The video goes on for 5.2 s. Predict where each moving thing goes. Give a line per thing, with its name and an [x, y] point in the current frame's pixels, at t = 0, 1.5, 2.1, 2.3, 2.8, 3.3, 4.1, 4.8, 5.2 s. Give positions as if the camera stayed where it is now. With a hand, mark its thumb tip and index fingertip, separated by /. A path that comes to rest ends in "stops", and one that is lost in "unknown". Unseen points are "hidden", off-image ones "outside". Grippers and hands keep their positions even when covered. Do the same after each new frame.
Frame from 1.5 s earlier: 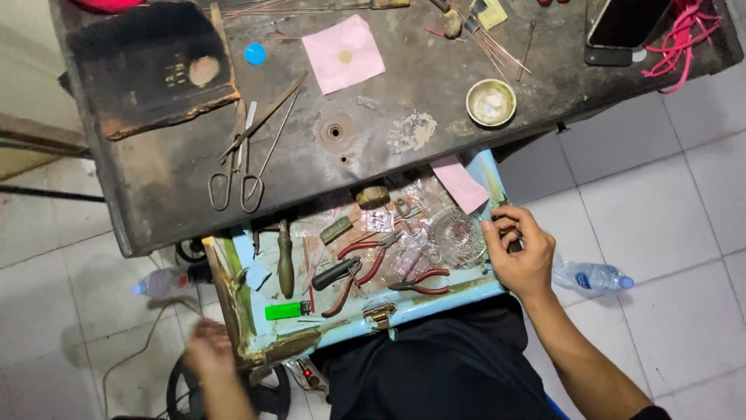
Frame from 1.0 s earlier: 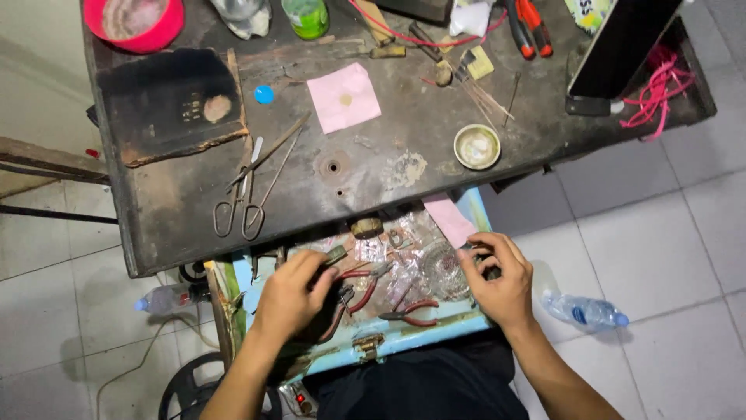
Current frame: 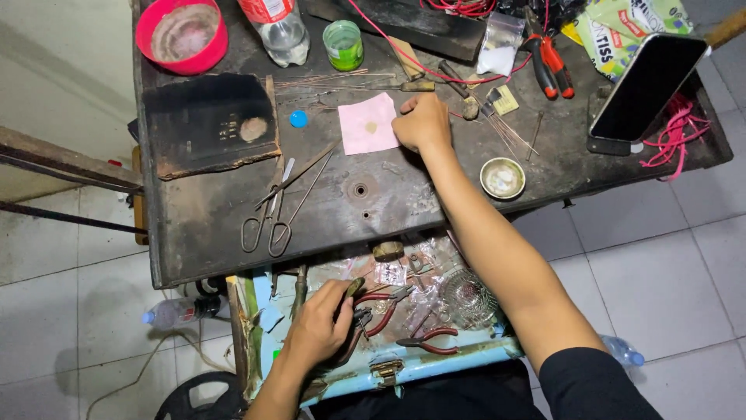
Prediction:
pink paper sheet with gold dust: [369, 126] [434, 248] [433, 239] [434, 239] [438, 240] [448, 238] [453, 242] [441, 263] [404, 248]
small dark brush: [353, 288] [432, 177] [441, 199] [419, 178] [418, 186] [443, 204] [447, 221] [400, 253] hidden
left hand: [350, 300]/[353, 287] [420, 182]/[425, 179] [431, 197]/[431, 198] [412, 188]/[412, 187] [411, 202]/[406, 199] [432, 210]/[433, 209] [438, 233]/[437, 227] [396, 265]/[395, 254] [373, 255]/[371, 246]
right hand: [408, 124]/[402, 113] [459, 245]/[459, 238] [462, 233]/[462, 230] [463, 232]/[464, 228] [466, 231]/[466, 228] [467, 231]/[465, 227] [470, 236]/[468, 232] [470, 260]/[467, 254] [443, 243]/[441, 237]

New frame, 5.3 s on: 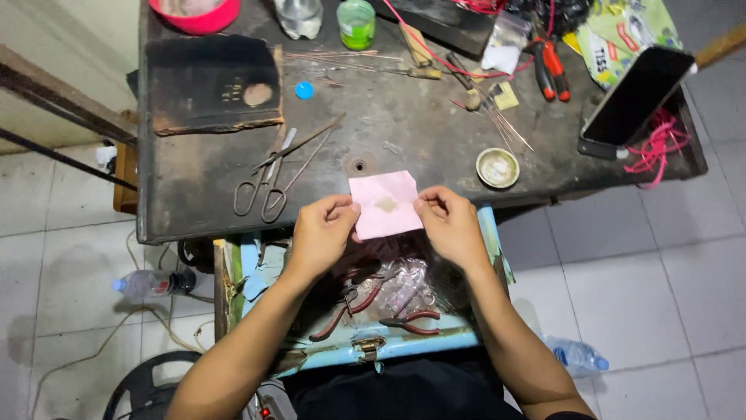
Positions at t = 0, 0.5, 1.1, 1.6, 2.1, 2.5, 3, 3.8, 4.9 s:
pink paper sheet with gold dust: [386, 204] [368, 218] [382, 263] [385, 262] [383, 260] [377, 256] [381, 260] [385, 268] [391, 267]
left hand: [358, 211]/[355, 204] [351, 217]/[358, 214] [368, 260]/[379, 268] [370, 260]/[379, 275] [367, 260]/[375, 265] [354, 259]/[357, 249] [355, 259]/[357, 250] [368, 262]/[375, 269] [379, 266]/[381, 277]
right hand: [421, 204]/[421, 201] [394, 216]/[393, 218] [396, 266]/[396, 266] [400, 266]/[399, 266] [405, 263]/[403, 261] [411, 263]/[408, 248] [411, 261]/[408, 245] [402, 273]/[399, 268] [401, 274]/[397, 271]

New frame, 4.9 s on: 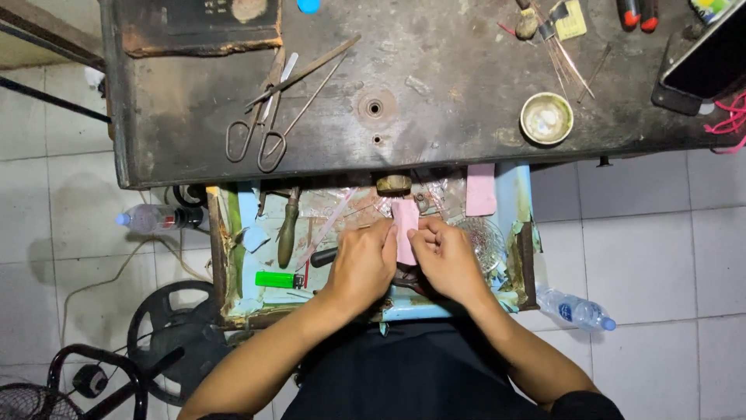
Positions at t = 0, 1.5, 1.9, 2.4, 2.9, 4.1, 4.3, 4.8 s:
left hand: [392, 229]/[392, 241] [380, 227]/[390, 226] [387, 232]/[397, 237] [388, 231]/[396, 239] [378, 223]/[384, 220] [386, 230]/[393, 227] [390, 232]/[400, 228] [393, 237]/[402, 235]

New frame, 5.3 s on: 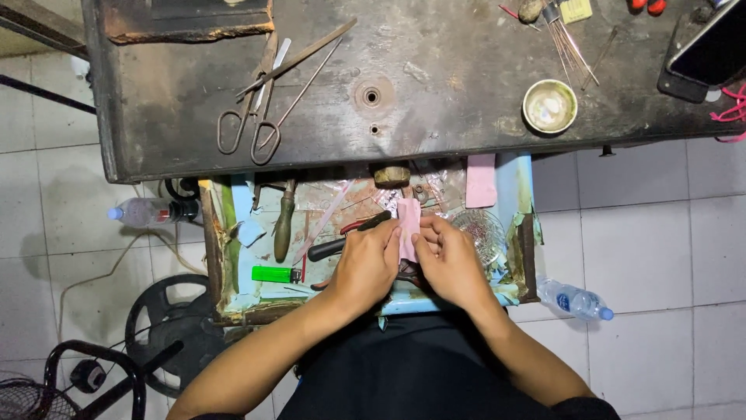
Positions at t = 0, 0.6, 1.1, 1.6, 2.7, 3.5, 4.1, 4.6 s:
pink paper sheet with gold dust: [408, 229] [402, 224] [398, 228] [399, 227] [401, 231] [401, 230] [400, 228] [393, 223]
left hand: [395, 231]/[404, 230] [377, 221]/[384, 214] [366, 226]/[370, 216] [370, 226]/[376, 216] [385, 228]/[391, 232] [385, 227]/[388, 242] [386, 227]/[386, 243] [371, 216]/[376, 210]
right hand: [414, 240]/[412, 226] [436, 233]/[430, 219] [432, 234]/[427, 210] [427, 227]/[425, 214] [414, 233]/[410, 230] [414, 236]/[413, 231] [414, 233]/[413, 229] [424, 225]/[423, 222]

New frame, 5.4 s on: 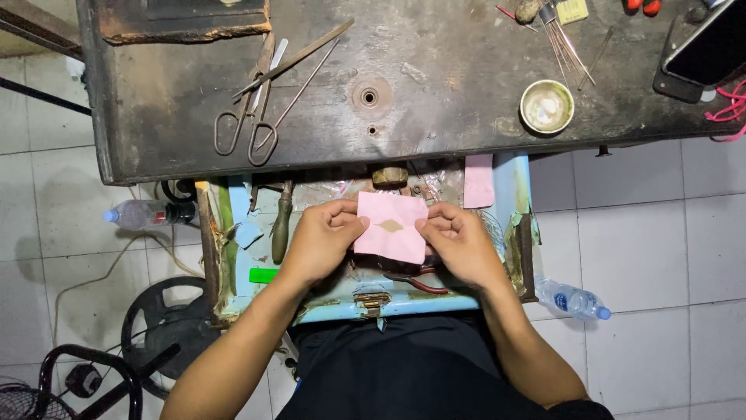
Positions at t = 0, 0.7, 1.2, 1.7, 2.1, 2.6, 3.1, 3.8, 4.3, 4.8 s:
pink paper sheet with gold dust: [392, 226] [395, 229] [395, 227] [396, 225] [397, 226] [393, 220] [385, 200] [365, 128] [380, 102] [374, 107]
left hand: [368, 223]/[371, 212] [376, 221]/[387, 220] [371, 218]/[382, 219] [376, 218]/[384, 210] [378, 220]/[387, 213] [370, 212]/[377, 202] [353, 204]/[356, 193] [329, 139]/[331, 124] [347, 114]/[350, 107] [341, 114]/[340, 104]
right hand: [420, 225]/[417, 220] [406, 233]/[406, 230] [411, 232]/[409, 226] [410, 231]/[405, 215] [410, 233]/[405, 216] [425, 228]/[424, 213] [525, 159]/[568, 123] [425, 134]/[483, 60] [665, 59]/outside [668, 58]/outside

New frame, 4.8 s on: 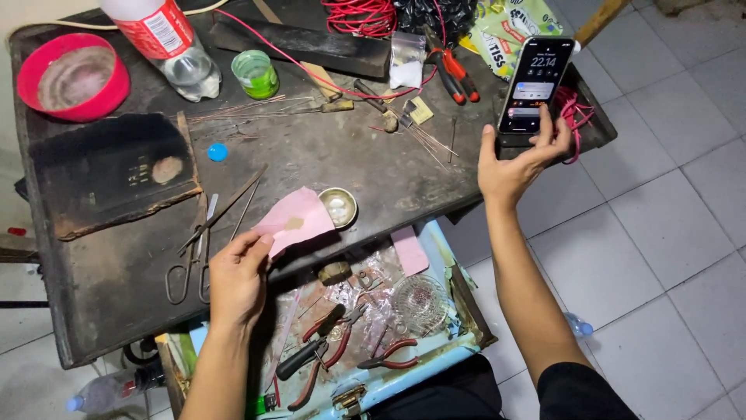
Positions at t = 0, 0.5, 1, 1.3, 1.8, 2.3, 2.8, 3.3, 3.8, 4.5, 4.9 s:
pink paper sheet with gold dust: [295, 223] [297, 224] [297, 221] [298, 220] [303, 217] [306, 215] [307, 215] [307, 215] [311, 214] stops
left hand: [269, 237]/[266, 230] [269, 238]/[267, 232] [269, 237]/[267, 231] [270, 233]/[270, 227] [278, 227]/[276, 219] [277, 228]/[281, 218] [278, 223]/[287, 215] [281, 218]/[290, 211] [286, 212]/[294, 208] stops
right hand: [488, 129]/[558, 119] [480, 125]/[550, 104] [484, 129]/[560, 118] [354, 226]/[404, 154] [325, 240]/[356, 177] [333, 228]/[342, 198] [333, 227]/[339, 203] [332, 226]/[335, 220] [332, 226]/[335, 221] [328, 225]/[326, 212] [327, 224]/[327, 210]

